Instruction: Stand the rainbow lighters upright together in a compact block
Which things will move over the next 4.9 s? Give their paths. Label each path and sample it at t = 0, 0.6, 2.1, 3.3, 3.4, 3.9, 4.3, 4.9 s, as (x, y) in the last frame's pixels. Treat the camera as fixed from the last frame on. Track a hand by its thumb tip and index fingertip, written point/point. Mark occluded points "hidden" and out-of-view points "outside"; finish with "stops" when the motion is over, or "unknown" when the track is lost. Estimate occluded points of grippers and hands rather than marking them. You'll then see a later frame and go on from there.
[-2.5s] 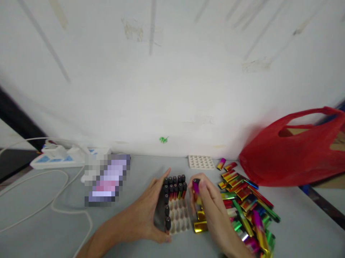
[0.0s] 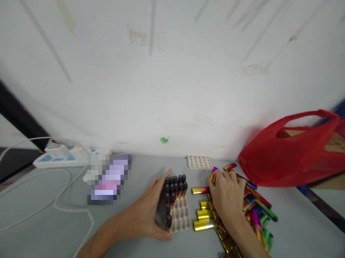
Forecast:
pink and gold lighter: (214, 173) (217, 174) (202, 183) (207, 190) (206, 190) (202, 193) (204, 192) (206, 190)
right hand: (212, 176)/(215, 179) (219, 177)/(219, 176) (203, 171)/(193, 182) (199, 183)/(208, 203) (200, 182)/(208, 202) (197, 181)/(205, 204) unknown

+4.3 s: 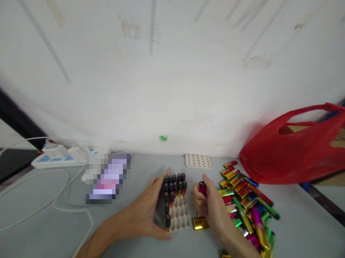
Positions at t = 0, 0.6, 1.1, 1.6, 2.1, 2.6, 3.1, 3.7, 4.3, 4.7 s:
pink and gold lighter: (204, 190) (206, 189) (196, 184) (192, 191) (190, 193) (186, 195) stops
red and gold lighter: (230, 164) (230, 164) (230, 164) (230, 164) (230, 164) (230, 164) (230, 164) (220, 170) (211, 176) (209, 177)

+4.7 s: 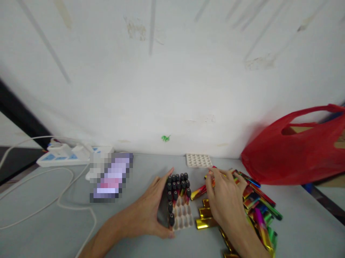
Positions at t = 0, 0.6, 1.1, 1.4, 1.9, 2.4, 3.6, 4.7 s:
red and gold lighter: (211, 176) (210, 173) (209, 168) (209, 176) (207, 178) (213, 185) (210, 184) (195, 190)
right hand: (209, 175)/(207, 173) (209, 176)/(212, 163) (216, 164)/(205, 162) (204, 169)/(199, 160) (207, 169)/(207, 187) (207, 169)/(215, 196) (206, 173)/(211, 197) (193, 186)/(188, 186)

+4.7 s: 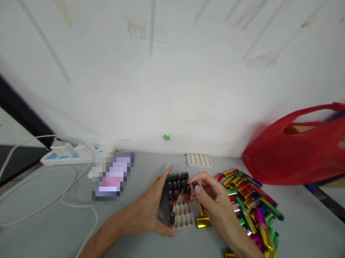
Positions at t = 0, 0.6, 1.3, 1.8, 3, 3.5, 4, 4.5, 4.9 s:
red and gold lighter: (196, 189) (186, 193) stops
red and gold lighter: (195, 193) (195, 193) (195, 193) (195, 189) (207, 181) (208, 185) (206, 186) (205, 188) (205, 189)
right hand: (194, 186)/(189, 185) (181, 195)/(180, 190) (204, 187)/(199, 186) (196, 191)/(197, 190) (205, 170)/(205, 190) (204, 175)/(208, 196) (206, 174)/(207, 199) (202, 177)/(205, 198) (206, 174)/(199, 186)

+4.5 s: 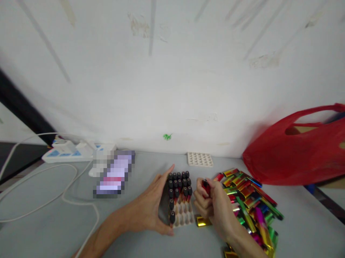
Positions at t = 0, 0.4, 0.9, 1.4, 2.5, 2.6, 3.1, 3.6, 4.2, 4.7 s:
red and gold lighter: (206, 187) (206, 187) (179, 202) (177, 205) stops
shiny gold lighter: (231, 172) (231, 172) (231, 172) (231, 172) (211, 173) (211, 174) (216, 176) (214, 169) (201, 183) (200, 184)
right hand: (203, 176)/(205, 197) (207, 173)/(200, 184) (177, 209)/(173, 201) (202, 179)/(197, 178) (212, 174)/(210, 167) (211, 176)/(210, 167) (219, 177)/(216, 170) (212, 167)/(207, 165) (209, 190)/(193, 169) (207, 187)/(195, 166)

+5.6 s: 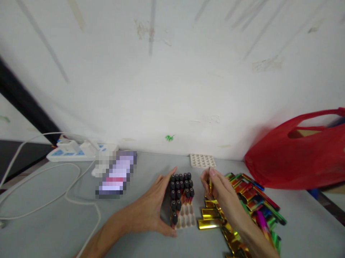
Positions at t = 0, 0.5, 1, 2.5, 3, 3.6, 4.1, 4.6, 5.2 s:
shiny gold lighter: (210, 182) (216, 181) (223, 185) (211, 188) (208, 190) (203, 193) (187, 199) (183, 196) (183, 196)
right hand: (209, 169)/(203, 185) (215, 169)/(218, 194) (220, 169)/(226, 196) (207, 176)/(212, 200) unknown

